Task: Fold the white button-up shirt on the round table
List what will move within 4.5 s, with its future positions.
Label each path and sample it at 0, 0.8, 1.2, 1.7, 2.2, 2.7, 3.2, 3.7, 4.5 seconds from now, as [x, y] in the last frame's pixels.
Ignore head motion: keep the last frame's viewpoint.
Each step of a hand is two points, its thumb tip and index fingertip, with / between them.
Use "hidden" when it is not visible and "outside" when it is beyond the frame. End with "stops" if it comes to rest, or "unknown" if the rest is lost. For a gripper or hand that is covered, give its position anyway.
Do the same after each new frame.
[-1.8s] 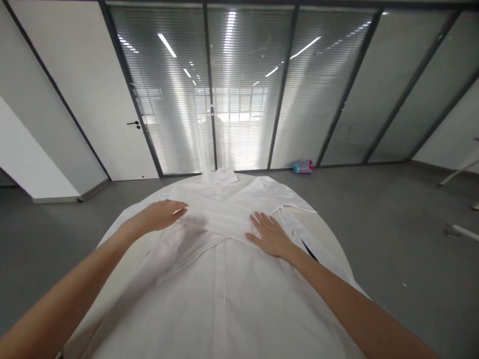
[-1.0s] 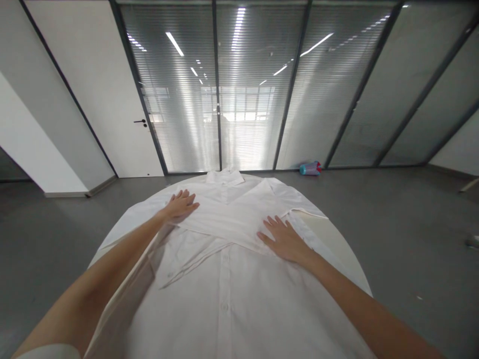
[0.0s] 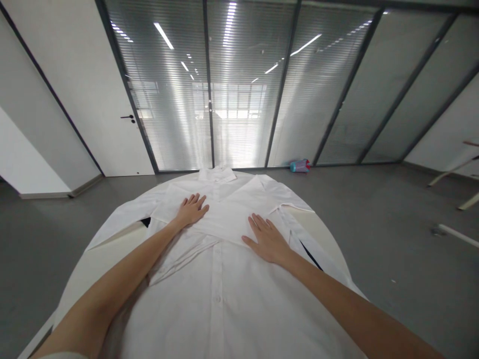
left hand: [207, 206]/[205, 197] [223, 227]/[225, 212] [212, 253]/[218, 232] [164, 302]/[179, 272] [192, 220]/[194, 207] [186, 221]/[188, 210] [185, 221]/[187, 211] [187, 217]/[187, 212] [208, 180]/[203, 174]
right hand: [243, 237]/[250, 218] [238, 227]/[242, 209] unknown

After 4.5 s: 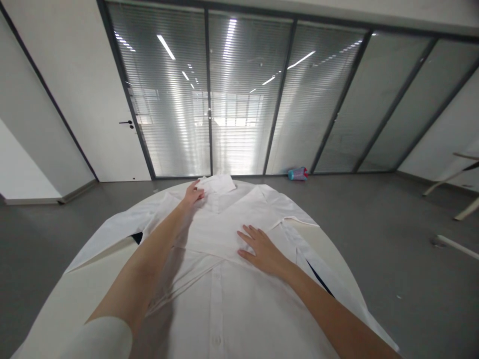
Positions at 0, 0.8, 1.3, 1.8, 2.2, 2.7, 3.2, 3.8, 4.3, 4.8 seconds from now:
white button-up shirt: [217, 269] [217, 265] [218, 266] [217, 266] [216, 267] [218, 265] [216, 274] [214, 279] [211, 289] [209, 282]
left hand: [206, 190]/[201, 184] [199, 196]/[203, 194] [214, 200]/[219, 195] [210, 199]/[206, 192] [212, 197]/[209, 188] [329, 340]/[347, 334] outside outside outside [324, 352]/outside
right hand: [238, 251]/[237, 234] [233, 192]/[230, 193] [226, 198]/[225, 193] [220, 202]/[233, 196] [236, 192]/[237, 187] [271, 215]/[274, 216] [271, 217]/[274, 217] [259, 209]/[260, 208] [242, 200]/[247, 201] [256, 216]/[261, 202]

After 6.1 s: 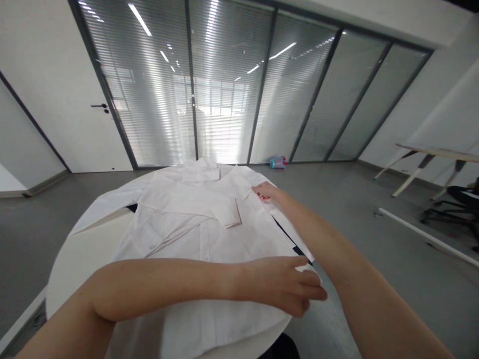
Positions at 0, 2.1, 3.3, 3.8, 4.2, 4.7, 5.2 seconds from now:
white button-up shirt: [204, 241] [195, 233] [194, 224] [189, 224] [188, 227] [190, 230] [188, 225]
left hand: [306, 300]/[296, 302] [250, 293]/[258, 275] unknown

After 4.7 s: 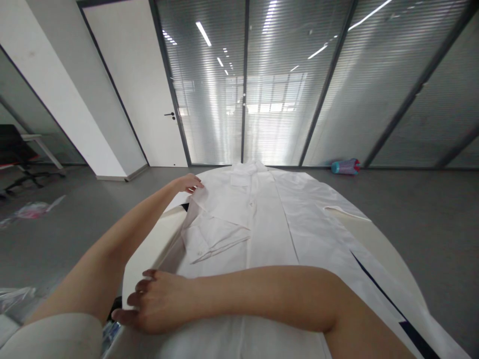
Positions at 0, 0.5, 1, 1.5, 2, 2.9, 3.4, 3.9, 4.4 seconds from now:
white button-up shirt: [238, 249] [239, 249] [249, 246] [250, 245] [250, 245] [250, 242] [247, 249] stops
left hand: [205, 190]/[203, 185] [220, 180]/[220, 177] [243, 192]/[243, 186] [246, 191]/[245, 189] [250, 189]/[251, 194] [255, 202]/[255, 193] [252, 195]/[253, 196] unknown
right hand: [127, 319]/[120, 314] [149, 336]/[167, 340] [197, 343]/[185, 355] [215, 357]/[217, 351] outside [221, 234]/[241, 243] [250, 199]/[237, 211] [256, 197]/[239, 209] [251, 213]/[264, 221]

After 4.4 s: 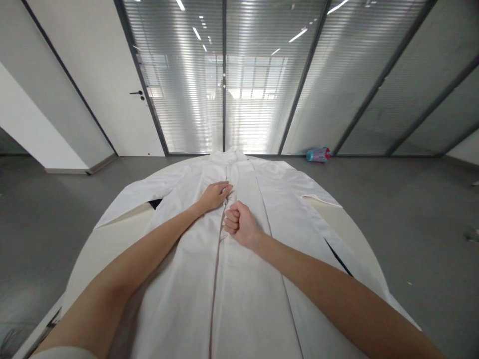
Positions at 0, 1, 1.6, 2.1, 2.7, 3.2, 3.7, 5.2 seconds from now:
white button-up shirt: [226, 241] [226, 241] [226, 241] [226, 241] [226, 241] [223, 253] [222, 251] [224, 232]
left hand: [231, 187]/[232, 188] [229, 179]/[233, 182] [244, 174]/[257, 207] [252, 199]/[255, 220] [143, 318]/[181, 324] outside outside/[173, 331] [169, 262]/[161, 276]
right hand: [227, 208]/[242, 216] [229, 197]/[221, 196] unknown

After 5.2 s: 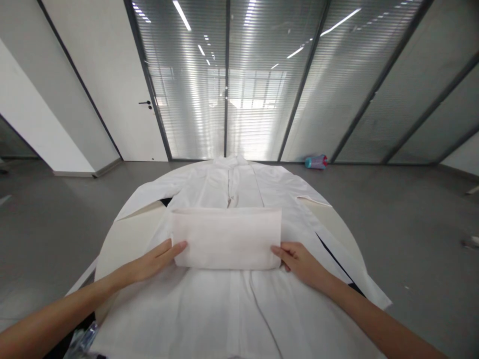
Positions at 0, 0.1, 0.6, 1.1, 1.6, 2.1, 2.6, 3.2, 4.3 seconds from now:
left hand: [184, 244]/[176, 257] [189, 235]/[178, 250] [198, 227]/[194, 225] [188, 242]/[191, 240] [188, 245]/[190, 245] [185, 256]/[187, 233] [189, 264]/[193, 248] [183, 257]/[191, 250] [216, 259]/[215, 261]
right hand: [270, 247]/[280, 265] [268, 242]/[276, 258] [269, 239]/[269, 232] [274, 245]/[273, 221] [276, 249]/[274, 222] [276, 260]/[274, 234] [275, 270]/[265, 257] [275, 264]/[265, 257] [231, 264]/[235, 263]

